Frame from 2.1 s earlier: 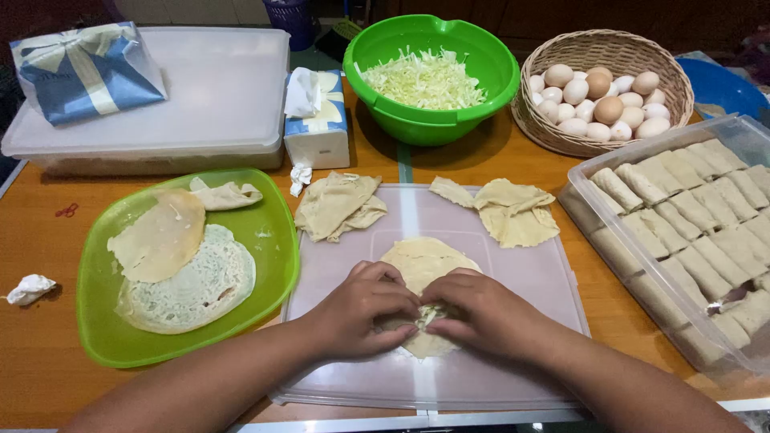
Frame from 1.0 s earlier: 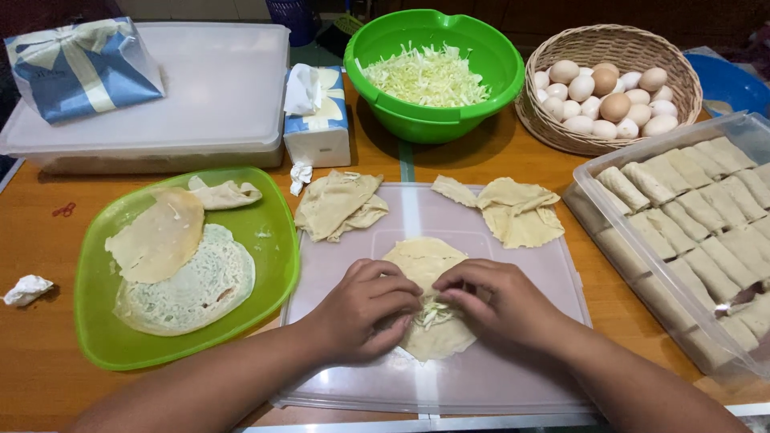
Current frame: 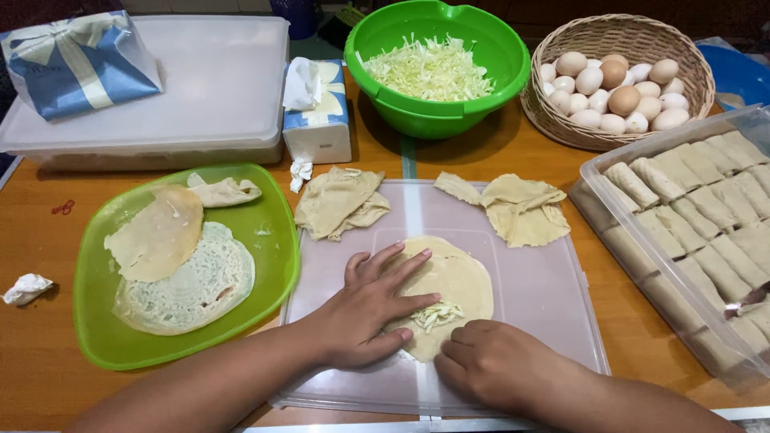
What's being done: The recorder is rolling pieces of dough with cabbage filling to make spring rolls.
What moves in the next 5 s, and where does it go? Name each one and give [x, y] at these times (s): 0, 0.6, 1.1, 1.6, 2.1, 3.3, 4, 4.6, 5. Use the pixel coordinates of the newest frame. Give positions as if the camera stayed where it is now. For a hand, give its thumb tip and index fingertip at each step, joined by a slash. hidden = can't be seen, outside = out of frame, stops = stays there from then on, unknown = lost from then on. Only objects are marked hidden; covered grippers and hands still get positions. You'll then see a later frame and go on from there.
spring roll wrapper with cabbage filling: [443, 296] [440, 294] [435, 281] [430, 276] [428, 275] [435, 279] stops
left hand: [406, 339]/[437, 299] [403, 342]/[438, 304] [419, 361]/[437, 312] [417, 319]/[424, 307] [413, 305]/[415, 276] [408, 308]/[430, 288] [409, 309]/[427, 287] [410, 307]/[414, 268] [405, 305]/[405, 263]
right hand: [458, 378]/[459, 366] [462, 381]/[456, 363] [449, 322]/[438, 299] [444, 296]/[435, 281] [440, 285]/[433, 267] [468, 291]/[453, 280] [490, 334]/[464, 283] [495, 335]/[477, 280] [496, 332]/[481, 279]

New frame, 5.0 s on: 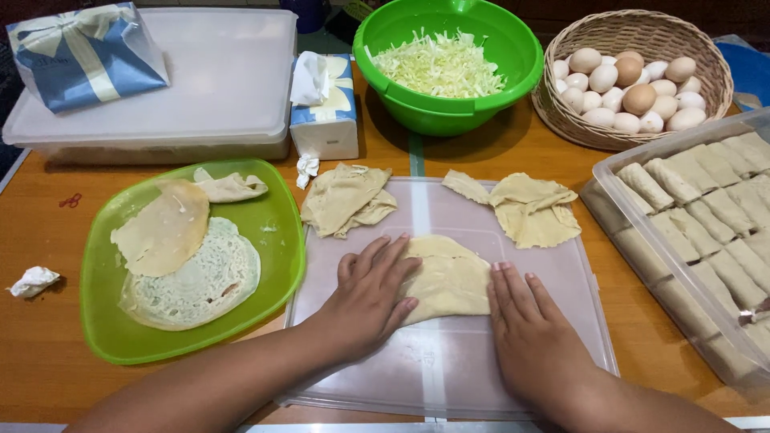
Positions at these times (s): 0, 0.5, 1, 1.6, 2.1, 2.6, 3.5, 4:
left hand: [412, 304]/[413, 261] [407, 298]/[409, 257] [381, 332]/[378, 325] [391, 325]/[381, 317] [409, 318]/[424, 304] [424, 319]/[425, 296] [424, 316]/[443, 293] [424, 318]/[443, 293]
right hand: [504, 332]/[489, 278] [448, 341]/[421, 305] [450, 348]/[412, 311] [450, 344]/[417, 309] [458, 328]/[437, 313] [452, 322]/[442, 305] [489, 286]/[502, 286] [486, 287]/[494, 282]

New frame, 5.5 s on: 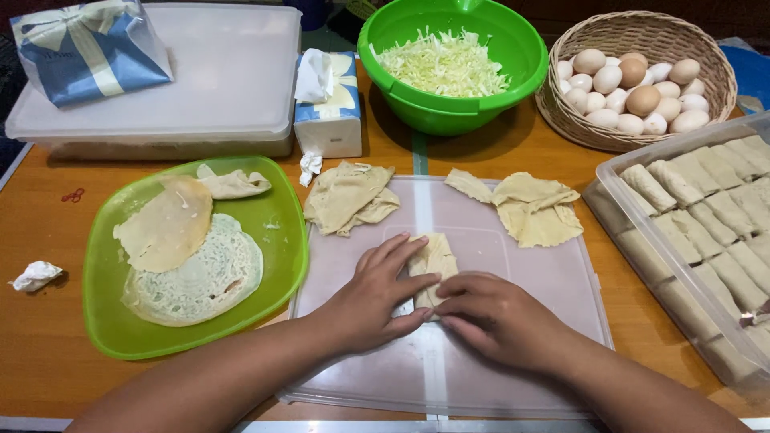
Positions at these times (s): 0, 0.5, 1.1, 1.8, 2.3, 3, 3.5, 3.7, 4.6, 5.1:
spring roll wrapper with cabbage filling: [434, 272] [435, 274] [437, 273] [447, 274] [454, 275] [434, 269] [437, 272] [437, 272] [433, 263] [435, 260]
left hand: [425, 317]/[438, 277] [415, 333]/[429, 281] [409, 314]/[434, 272] [421, 323]/[439, 287] [420, 318]/[441, 287] [421, 321]/[438, 291] [422, 323]/[426, 289] [423, 333]/[438, 289] [421, 282]/[424, 269] [415, 272]/[423, 257]
right hand: [447, 326]/[438, 311] [453, 325]/[442, 309] [461, 320]/[458, 306] [469, 298]/[479, 276] [467, 298]/[501, 263] [444, 309]/[446, 271] [458, 317]/[451, 303] [454, 327]/[449, 306] [460, 281]/[449, 271] [450, 260]/[447, 252]

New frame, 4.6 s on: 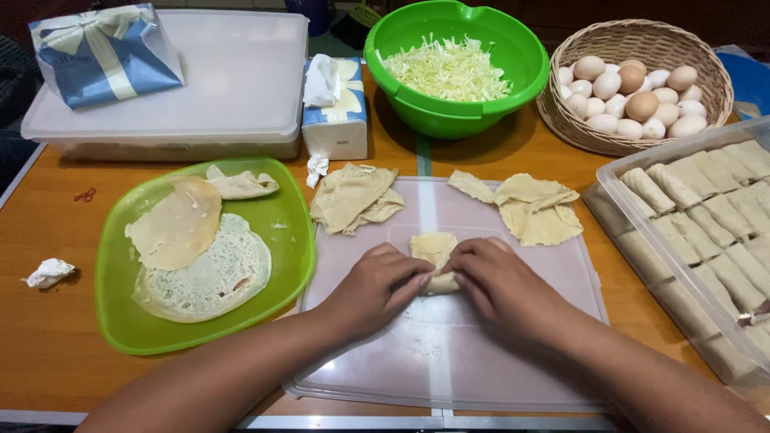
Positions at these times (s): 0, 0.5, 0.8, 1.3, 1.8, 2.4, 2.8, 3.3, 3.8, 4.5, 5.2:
spring roll wrapper with cabbage filling: [436, 263] [436, 262] [438, 262] [437, 259] [434, 248] [435, 243] [432, 249] [432, 266] [432, 263] [423, 270] [425, 268]
left hand: [423, 282]/[427, 269] [418, 272]/[426, 258] [417, 274]/[420, 264] [418, 285]/[418, 259] [413, 251]/[410, 228] [422, 278]/[424, 234] [416, 271]/[419, 230] [416, 265]/[420, 251] [425, 278]/[432, 244] [422, 274]/[427, 253] [419, 268]/[423, 239]
right hand: [461, 281]/[451, 271] [451, 261]/[448, 253] [457, 259]/[452, 254] [457, 281]/[447, 252] [457, 248]/[450, 240] [444, 267]/[441, 230] [448, 258]/[440, 233] [448, 260]/[445, 249] [447, 269]/[437, 249] [443, 268]/[433, 256] [435, 263]/[432, 251]

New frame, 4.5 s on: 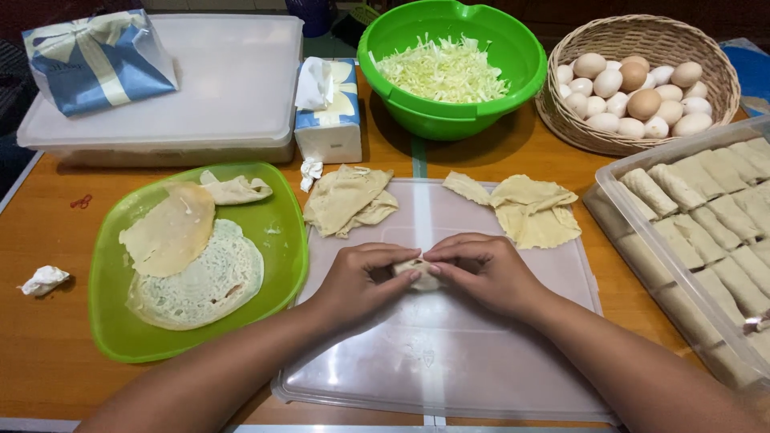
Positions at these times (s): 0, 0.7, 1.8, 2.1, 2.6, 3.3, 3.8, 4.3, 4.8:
torn dough wrapper piece: [345, 196] [345, 196] [345, 196] [345, 196] [345, 196] [365, 194] [371, 201] [428, 219] [482, 219]
left hand: [415, 278]/[420, 257] [412, 272]/[416, 243] [417, 295]/[419, 255] [418, 296]/[404, 234] [329, 242]/[323, 221] [351, 199]/[339, 185] [372, 182]/[361, 183] [424, 181]/[427, 181] [329, 200]/[322, 190]
right hand: [436, 271]/[427, 259] [428, 267]/[426, 254] [437, 278]/[428, 250] [438, 284]/[427, 267] [451, 267]/[443, 237] [456, 259]/[448, 239] [456, 259]/[448, 238] [461, 254]/[477, 194] [493, 221]/[489, 206]

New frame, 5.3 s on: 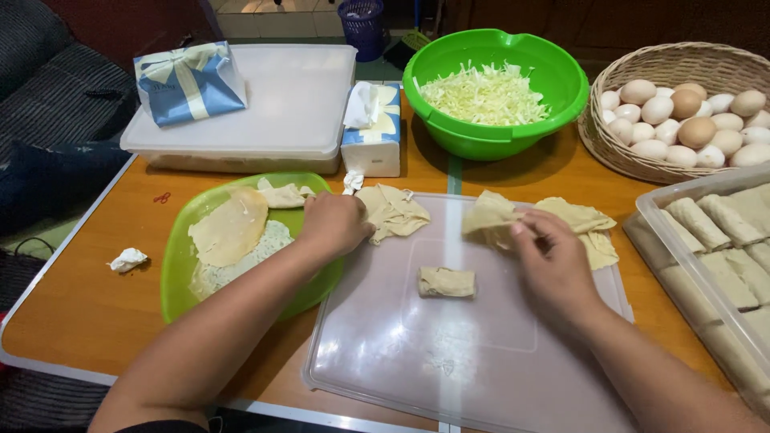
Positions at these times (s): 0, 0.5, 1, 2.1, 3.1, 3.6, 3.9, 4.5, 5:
torn dough wrapper piece: [493, 220] [537, 229] [568, 246] [568, 246] [568, 246] [568, 246] [568, 246] [568, 246] hidden
torn dough wrapper sheet: [391, 212] [389, 212] [390, 208] [432, 205] [417, 201] [435, 195] [436, 222] [445, 223] [478, 243]
left hand: [374, 231]/[357, 218] [373, 201]/[366, 186] [389, 189]/[390, 175] [410, 189]/[413, 168] [384, 181]/[382, 162] [403, 186]/[410, 151] [406, 212]/[419, 184] [431, 212]/[440, 184] [450, 236]/[461, 202]
right hand: [517, 230]/[516, 222] [577, 213]/[581, 210] [450, 311]/[448, 246] [474, 275]/[470, 237] [474, 185]/[463, 181] [487, 178]/[474, 175] [483, 202]/[468, 196] [483, 202]/[475, 215] [513, 229]/[497, 235]

